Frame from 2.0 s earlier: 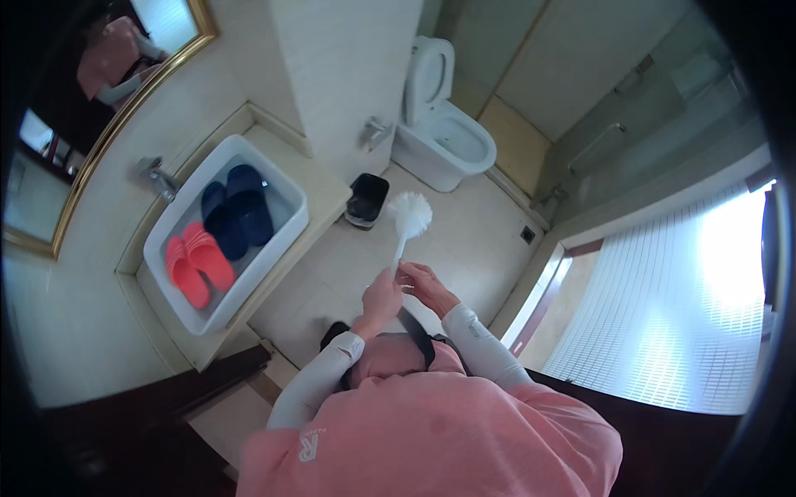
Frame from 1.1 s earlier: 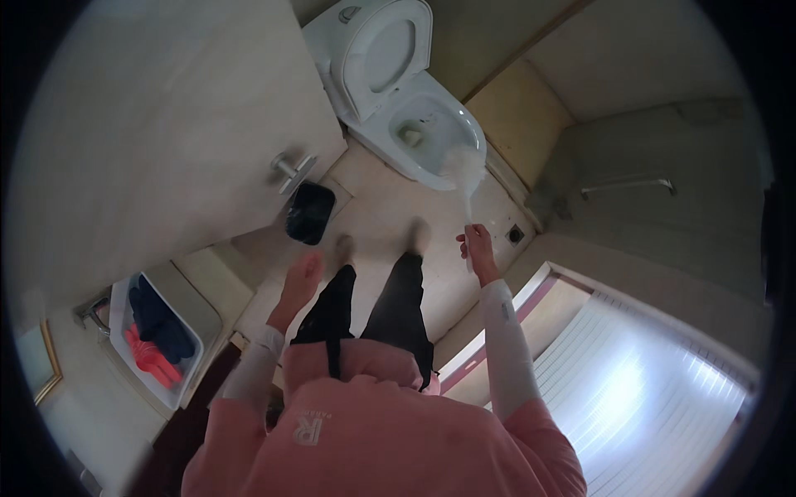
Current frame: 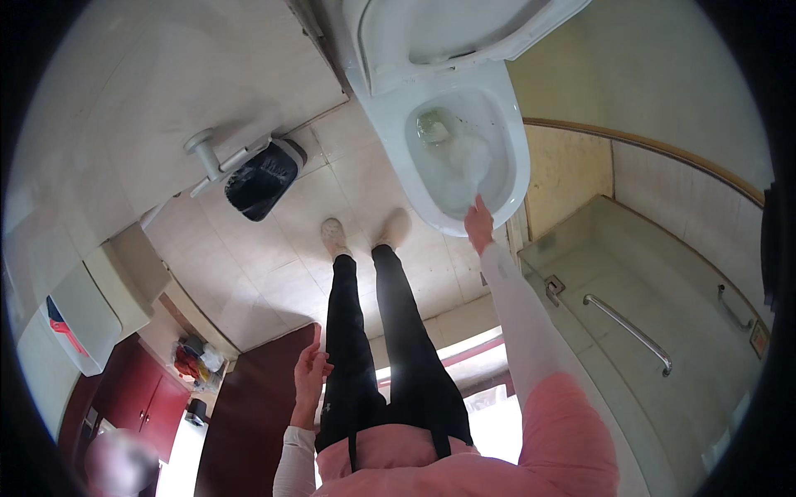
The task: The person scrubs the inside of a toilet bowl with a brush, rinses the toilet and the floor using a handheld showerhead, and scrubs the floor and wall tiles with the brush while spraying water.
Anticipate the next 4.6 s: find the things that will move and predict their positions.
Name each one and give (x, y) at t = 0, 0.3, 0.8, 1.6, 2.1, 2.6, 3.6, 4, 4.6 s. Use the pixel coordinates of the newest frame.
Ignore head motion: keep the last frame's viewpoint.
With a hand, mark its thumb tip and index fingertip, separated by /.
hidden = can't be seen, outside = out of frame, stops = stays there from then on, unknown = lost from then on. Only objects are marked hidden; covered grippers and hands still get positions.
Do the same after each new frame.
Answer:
white toilet brush: (474, 171) (473, 146) (495, 180) (495, 181) (473, 130) (487, 173) (487, 200) (497, 179) (443, 137)
left hand: (320, 354)/(319, 344) (325, 353)/(324, 342) (324, 353)/(323, 343) (321, 345)/(321, 335) (324, 339)/(324, 330) (325, 338)/(325, 328) (323, 336)/(322, 325) (325, 333)/(325, 324) (330, 332)/(328, 324)
right hand: (469, 206)/(476, 193) (471, 189)/(475, 170) (490, 219)/(496, 201) (498, 208)/(505, 194) (482, 173)/(485, 165) (489, 206)/(494, 193) (508, 227)/(497, 221) (528, 215)/(523, 204) (459, 173)/(448, 165)

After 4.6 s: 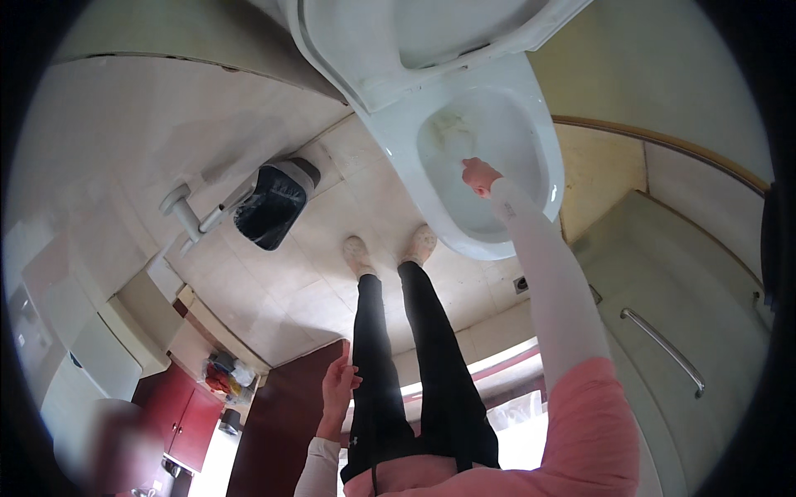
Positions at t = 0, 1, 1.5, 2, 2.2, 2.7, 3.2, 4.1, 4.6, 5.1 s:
white toilet brush: (458, 143) (504, 127) (455, 138) (512, 147) (460, 146) (486, 218) (487, 215) (462, 167) (451, 153) (499, 214)
left hand: (350, 367)/(348, 357) (378, 347)/(377, 329) unknown
right hand: (479, 183)/(467, 174) (513, 148)/(509, 162) (455, 167)/(453, 180) (520, 170)/(512, 167) (457, 166)/(457, 174) (485, 268)/(491, 254) (485, 272)/(489, 258) (453, 206)/(450, 202) (460, 203)/(460, 195) (477, 255)/(478, 255)

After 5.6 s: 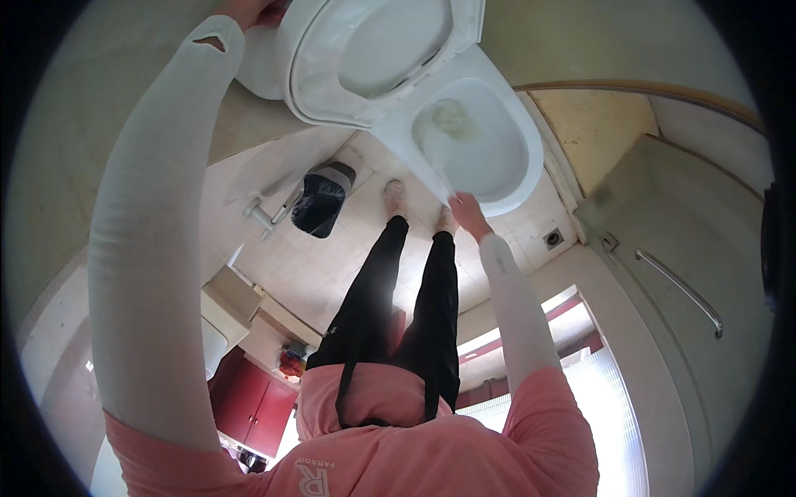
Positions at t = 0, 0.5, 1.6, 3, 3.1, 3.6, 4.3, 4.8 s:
white toilet brush: (439, 164) (511, 140) (518, 149) (514, 164) (516, 170) (523, 156) (519, 134) (516, 152)
left hand: outside outside outside outside outside outside outside (332, 1)/outside
right hand: (452, 197)/(452, 201) (524, 185)/(533, 171) (531, 208)/(540, 195) (521, 227)/(532, 211) (521, 232)/(533, 217) (525, 219)/(538, 206) (538, 201)/(546, 185) (523, 216)/(533, 200)

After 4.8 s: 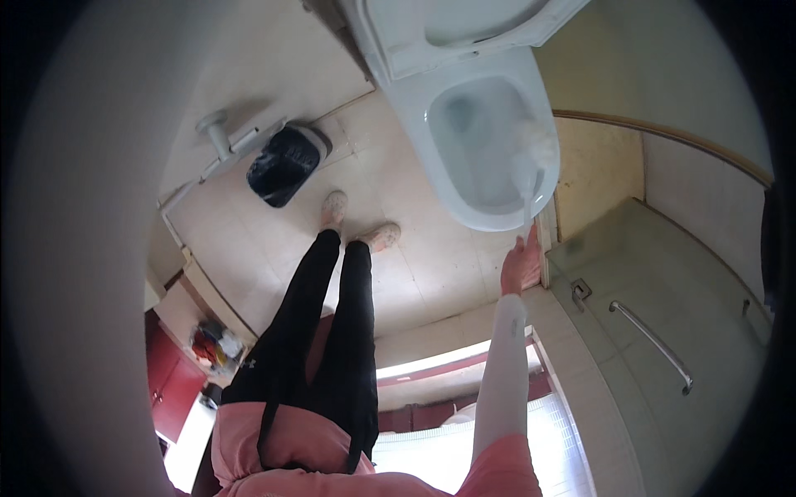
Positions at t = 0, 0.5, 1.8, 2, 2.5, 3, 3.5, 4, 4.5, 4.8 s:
white toilet brush: (531, 171) (487, 149) (410, 119) (413, 191) (446, 196) (445, 198) (439, 183) (433, 176) (512, 231) (524, 153)
left hand: outside (511, 101)/(520, 72) (266, 292)/(266, 278) (275, 293)/(276, 281) (282, 296)/(284, 284) (267, 280)/(268, 267) (269, 275)/(271, 263) (277, 279)/(278, 265) (294, 284)/(295, 272) (307, 288)/(307, 278)
right hand: (520, 241)/(534, 227) (479, 183)/(488, 174) (354, 178)/(380, 165) (361, 250)/(384, 239) (409, 251)/(430, 237) (406, 256)/(424, 244) (390, 249)/(410, 238) (375, 238)/(397, 226) (464, 275)/(483, 267) (509, 207)/(520, 196)

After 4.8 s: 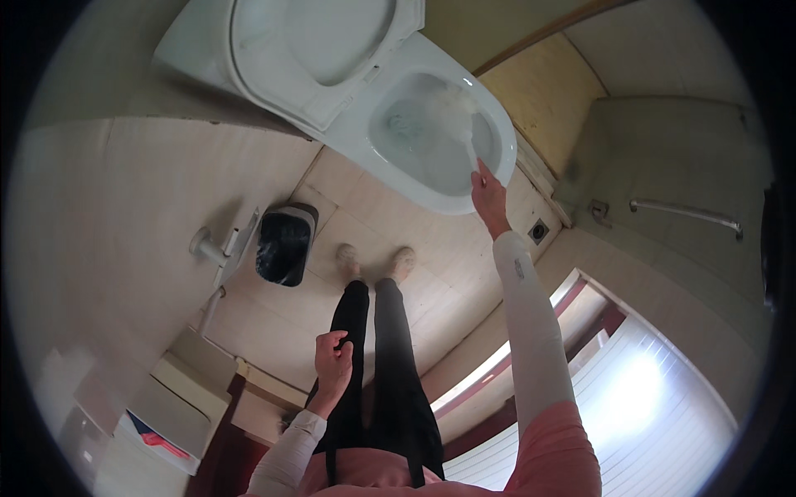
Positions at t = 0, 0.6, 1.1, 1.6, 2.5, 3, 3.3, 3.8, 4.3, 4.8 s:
white toilet brush: (460, 124) (469, 127) (476, 138) (474, 132) (461, 116) (425, 137) (422, 127) (366, 141) (347, 162) (490, 223)
left hand: (348, 343)/(343, 334) (362, 362)/(339, 347) (369, 359)/(342, 344) (369, 361)/(343, 344) (369, 361)/(344, 344) (367, 360)/(344, 342) (364, 363)/(341, 345) (361, 372)/(338, 354) (324, 370)/(318, 358) outside
right hand: (478, 177)/(481, 162) (488, 191)/(492, 172) (496, 193)/(499, 175) (495, 192)/(499, 172) (483, 174)/(488, 156) (439, 164)/(435, 158) (451, 177)/(452, 163) (392, 193)/(397, 171) (359, 229)/(366, 205) (472, 279)/(484, 262)

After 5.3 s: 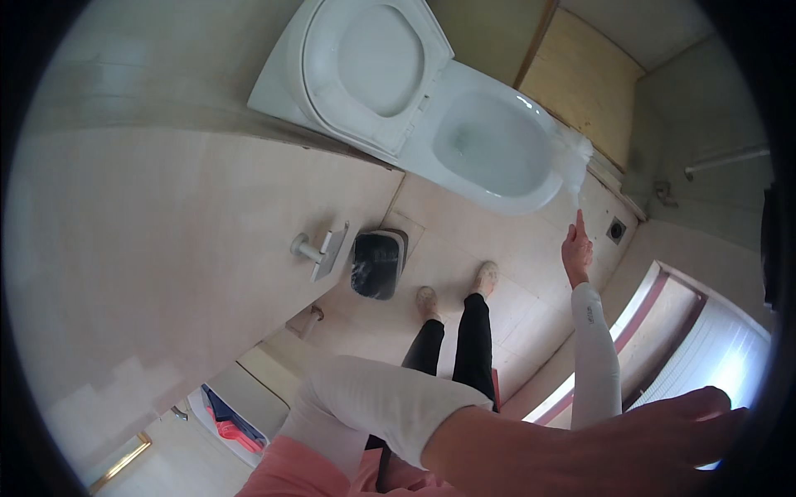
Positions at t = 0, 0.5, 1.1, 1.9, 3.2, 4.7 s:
white toilet brush: (573, 168) (528, 98) (452, 139) (531, 172) (509, 179) (568, 116)
right hand: (573, 227)/(581, 210) (541, 150)/(542, 131) (486, 201)/(481, 177) (575, 212)/(569, 195) (550, 187)/(546, 180) (658, 175)/(650, 179)

